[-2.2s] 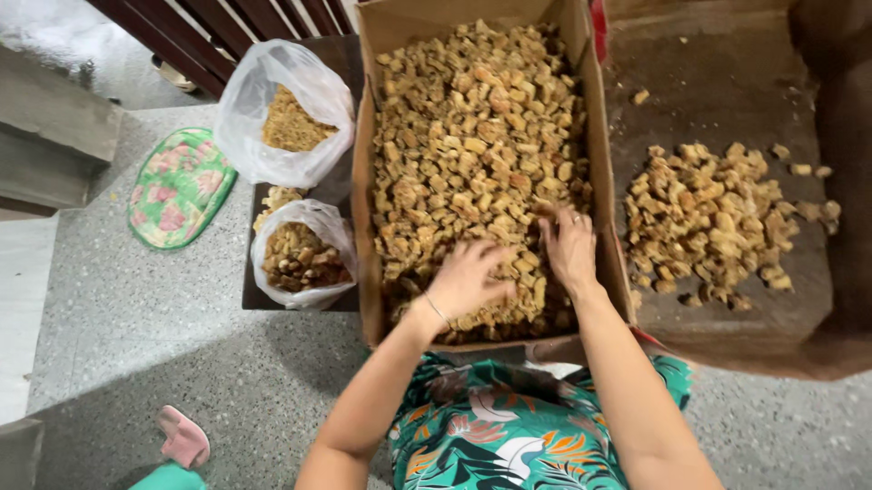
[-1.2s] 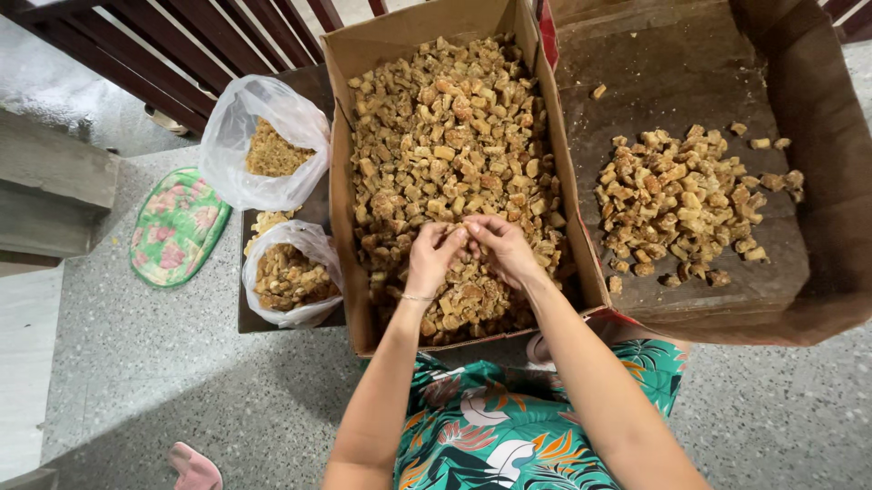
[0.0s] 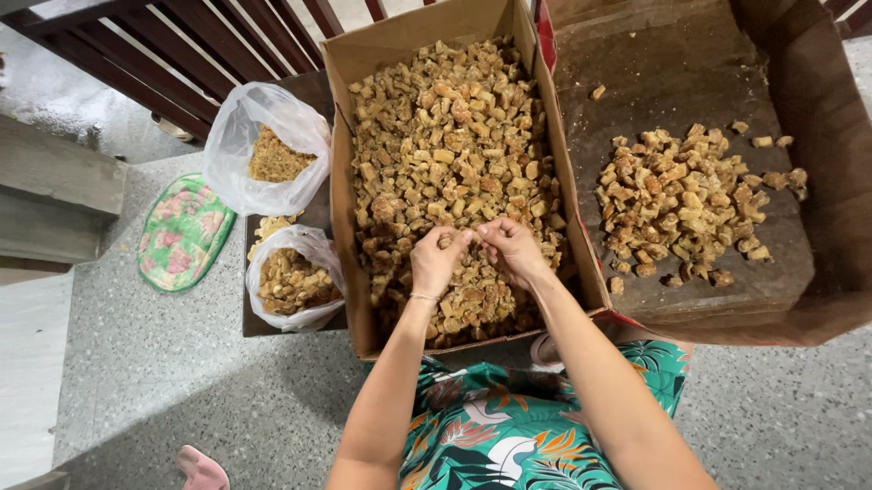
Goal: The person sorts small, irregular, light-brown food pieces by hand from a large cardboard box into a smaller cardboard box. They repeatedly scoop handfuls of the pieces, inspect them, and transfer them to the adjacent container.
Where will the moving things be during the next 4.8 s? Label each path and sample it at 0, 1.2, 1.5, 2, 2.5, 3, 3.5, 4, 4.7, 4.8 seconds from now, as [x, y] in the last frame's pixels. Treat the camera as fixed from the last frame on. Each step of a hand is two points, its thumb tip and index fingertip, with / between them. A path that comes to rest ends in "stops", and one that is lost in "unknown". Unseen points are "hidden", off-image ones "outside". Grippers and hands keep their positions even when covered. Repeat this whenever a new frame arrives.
handful of light-brown food pieces: [477, 242] [480, 237] [476, 246] [498, 243] [493, 244] [661, 180] hidden hidden hidden hidden
small pale food piece: hidden hidden hidden hidden hidden hidden hidden hidden [472, 261] [401, 248]
left hand: [469, 232]/[459, 233] [463, 240]/[461, 221] [470, 243]/[469, 228] [480, 235]/[485, 220] [473, 234]/[465, 197] [496, 307]/[489, 253] [458, 261]/[459, 244] [508, 241]/[509, 229] [448, 266]/[467, 266] [367, 245]/[384, 244]
right hand: [485, 224]/[481, 231] [487, 228]/[487, 219] [483, 228]/[472, 232] [510, 207]/[482, 216] [512, 206]/[480, 214] [683, 145]/[678, 153] [577, 174]/[567, 175] [546, 191]/[525, 194] [556, 195]/[536, 191] [555, 199]/[538, 195]

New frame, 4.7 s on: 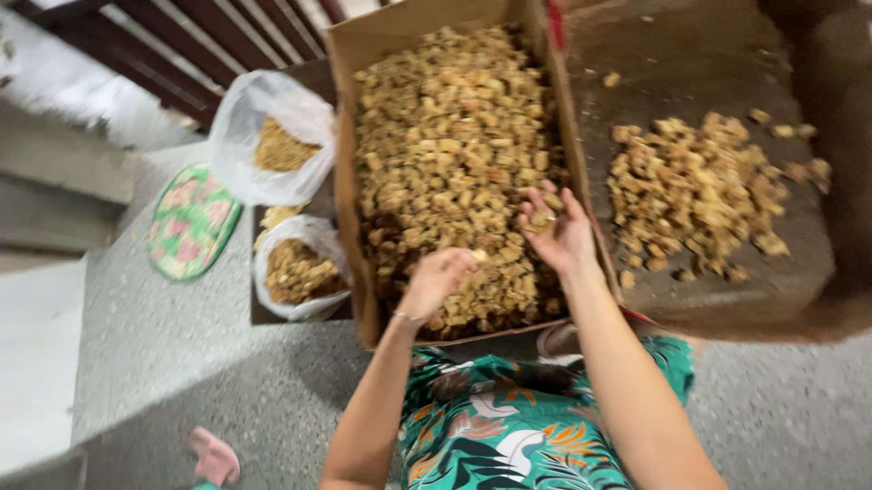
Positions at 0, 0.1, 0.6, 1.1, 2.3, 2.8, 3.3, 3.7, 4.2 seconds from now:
handful of light-brown food pieces: [541, 218] [545, 219] [537, 221] [536, 218] [519, 219] [523, 217] [514, 219] [498, 227] [506, 227]
small pale food piece: [480, 255] [409, 240] hidden hidden hidden hidden hidden hidden hidden
left hand: [455, 259]/[475, 260] [375, 236]/[392, 235] [290, 242]/[287, 237] [511, 232]/[501, 191] [517, 207]/[527, 195] [482, 293]/[476, 259] [455, 220]/[472, 212] [466, 200]/[493, 214] [488, 202]/[508, 200]
right hand: [568, 190]/[548, 185] [567, 194]/[549, 189] [566, 192]/[537, 192] [578, 189]/[536, 190] [549, 186]/[501, 178] [551, 189]/[516, 174] [549, 188]/[507, 176] [524, 191]/[492, 191] [527, 188]/[493, 194]

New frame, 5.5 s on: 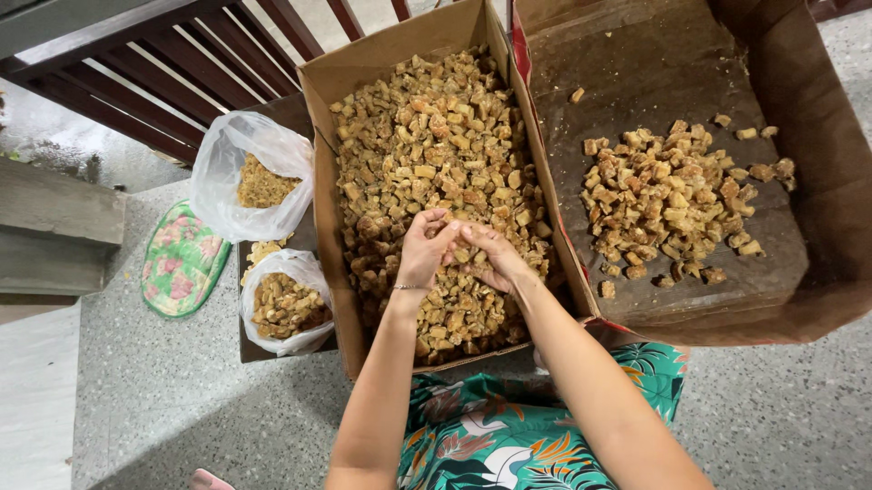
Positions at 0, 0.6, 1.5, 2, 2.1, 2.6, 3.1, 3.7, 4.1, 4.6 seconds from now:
handful of light-brown food pieces: [469, 253] [470, 240] [508, 221] [655, 163] [639, 169] hidden hidden hidden hidden hidden
left hand: [454, 223]/[449, 214] [446, 212]/[460, 208] [474, 258]/[452, 225] [492, 279]/[475, 246] [490, 282]/[474, 252] [426, 272]/[421, 254] [473, 254]/[479, 253] [489, 292]/[477, 289] [476, 283]/[475, 278] [474, 289]/[473, 281]
right hand: [465, 227]/[449, 229] [483, 212]/[461, 217] [530, 195]/[509, 189] [679, 112]/[705, 104] [689, 125]/[725, 122] [512, 190]/[501, 190] [534, 198]/[504, 196] [547, 198]/[522, 195] stops

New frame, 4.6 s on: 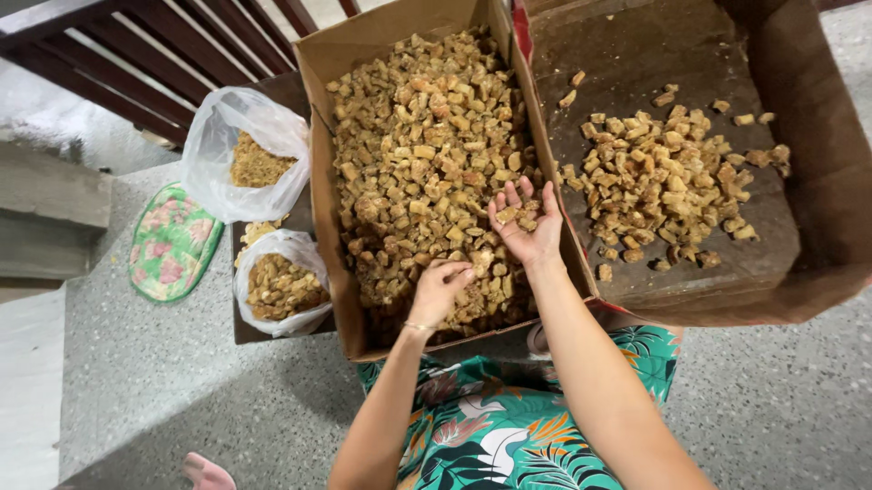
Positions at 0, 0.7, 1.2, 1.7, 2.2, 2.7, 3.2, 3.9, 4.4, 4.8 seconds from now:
handful of light-brown food pieces: [519, 215] [510, 215] [515, 217] [509, 218] [476, 240] [475, 237] [466, 235] [489, 223] [499, 218] [501, 218]
small pale food piece: [470, 269] [267, 297] hidden hidden hidden hidden hidden hidden hidden hidden
left hand: [470, 275]/[470, 268] [268, 297]/[260, 298] [428, 263]/[426, 247] [436, 289]/[429, 258] [467, 244]/[465, 213] [438, 217]/[449, 203] [433, 209]/[447, 200] [420, 221]/[397, 197] [445, 280]/[426, 251] [436, 260]/[445, 241]
right hand: [550, 184]/[525, 183] [539, 183]/[514, 185] [545, 187]/[518, 181] [526, 185]/[505, 189] [473, 217]/[462, 220] [477, 224]/[465, 215] [469, 223]/[456, 217] [518, 193]/[487, 185] [528, 190]/[495, 183] [530, 190]/[497, 183]

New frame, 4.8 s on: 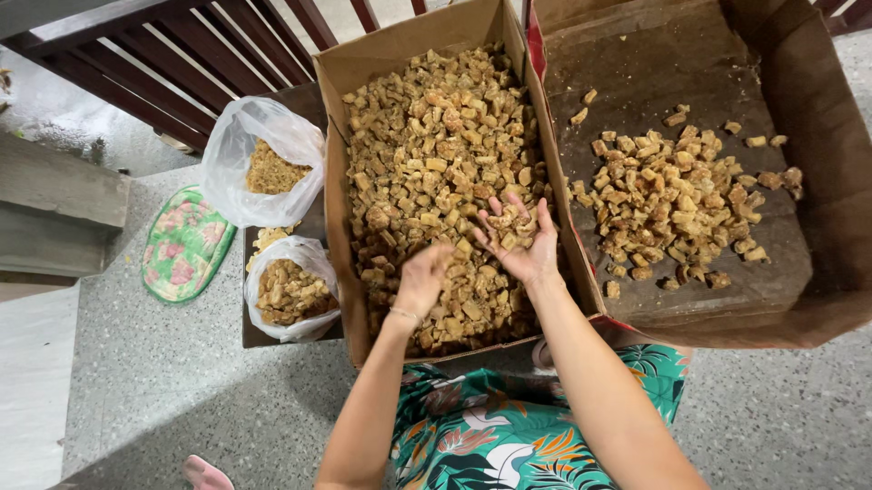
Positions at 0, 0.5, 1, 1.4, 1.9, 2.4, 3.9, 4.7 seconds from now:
handful of light-brown food pieces: [514, 227] [508, 233] [506, 233] [551, 215] [658, 208] hidden hidden hidden
left hand: [447, 267]/[457, 248] [489, 230]/[506, 202] [479, 215]/[497, 206] [446, 247]/[442, 227] [556, 302]/[552, 249] [470, 259]/[462, 237] [443, 258]/[440, 239] [466, 248]/[470, 225]
right hand: [543, 200]/[511, 192] [536, 200]/[497, 203] [528, 203]/[496, 202] [575, 183]/[557, 195] [739, 151]/[743, 155] [531, 180]/[516, 185] [521, 208]/[492, 198] [517, 212]/[484, 201]

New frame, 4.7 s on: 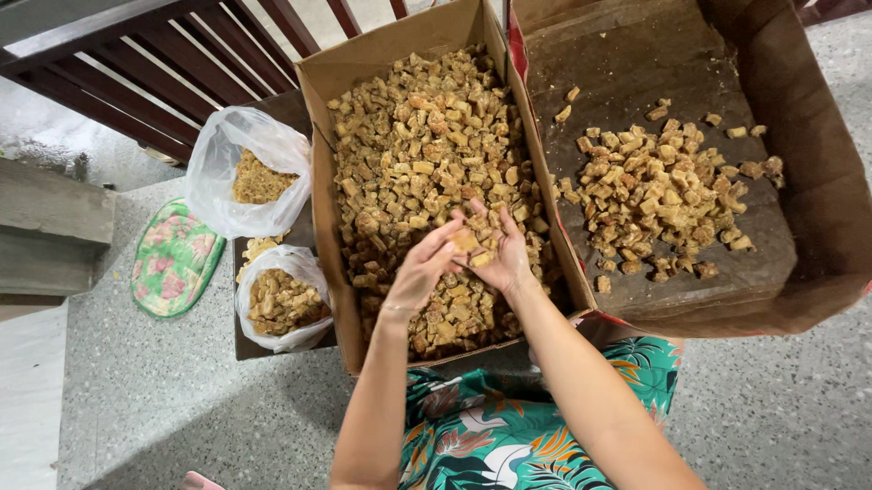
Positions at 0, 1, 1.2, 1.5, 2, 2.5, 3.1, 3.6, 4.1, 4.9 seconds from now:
handful of light-brown food pieces: [478, 238] [532, 214] [640, 171] hidden hidden hidden hidden hidden hidden hidden
handful of light-brown food pieces: hidden hidden hidden hidden hidden [470, 245] [484, 243] [483, 236] [510, 227] [492, 238]
left hand: [455, 249]/[458, 226] [423, 277]/[420, 259] [452, 309]/[430, 266] [467, 335]/[441, 285] [459, 307]/[452, 283] [466, 221]/[468, 213] [468, 215]/[472, 197] [443, 209]/[445, 198] [468, 279]/[455, 254] [470, 212]/[470, 185]
right hand: [505, 210]/[472, 201] [556, 177]/[537, 191] [677, 138]/[653, 135] [682, 141]/[694, 135] [492, 210]/[481, 207] [510, 203]/[468, 205] [512, 203]/[472, 210] [507, 202]/[479, 200] [539, 204]/[513, 193] [511, 206]/[480, 202]

